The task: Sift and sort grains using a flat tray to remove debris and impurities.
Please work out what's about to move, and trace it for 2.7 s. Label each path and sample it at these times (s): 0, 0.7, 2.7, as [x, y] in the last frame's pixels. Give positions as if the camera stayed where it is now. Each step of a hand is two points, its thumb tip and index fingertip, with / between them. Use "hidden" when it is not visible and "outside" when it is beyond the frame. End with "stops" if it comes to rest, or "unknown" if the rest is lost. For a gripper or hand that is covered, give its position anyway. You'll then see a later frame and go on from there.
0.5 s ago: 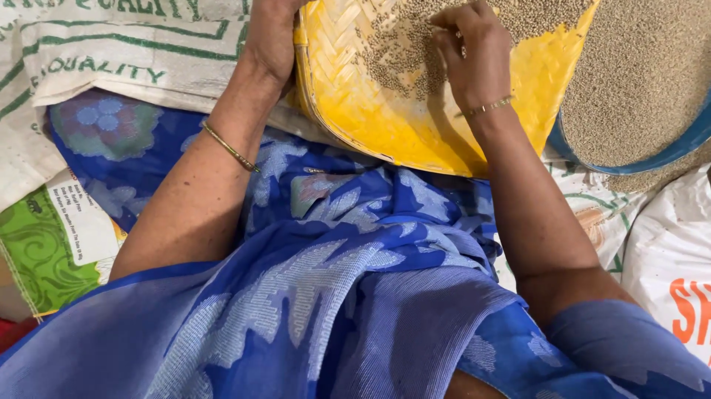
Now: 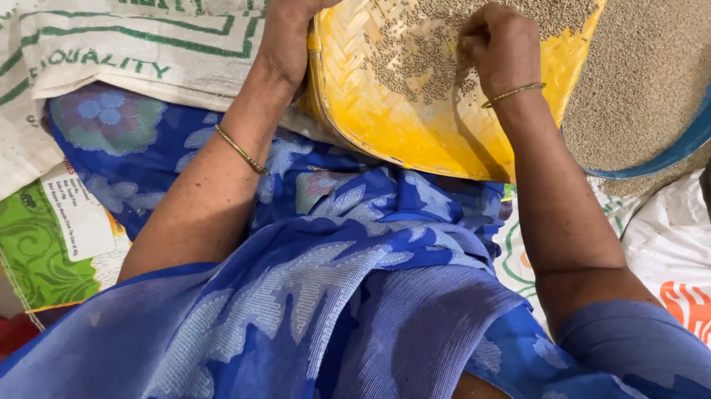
yellow woven winnowing tray: [447, 67] [444, 63] [443, 36]
left hand: outside/[344, 9] [332, 5]/[335, 7] [323, 30]/outside
right hand: [466, 38]/[464, 29] [466, 99]/[452, 64] unknown

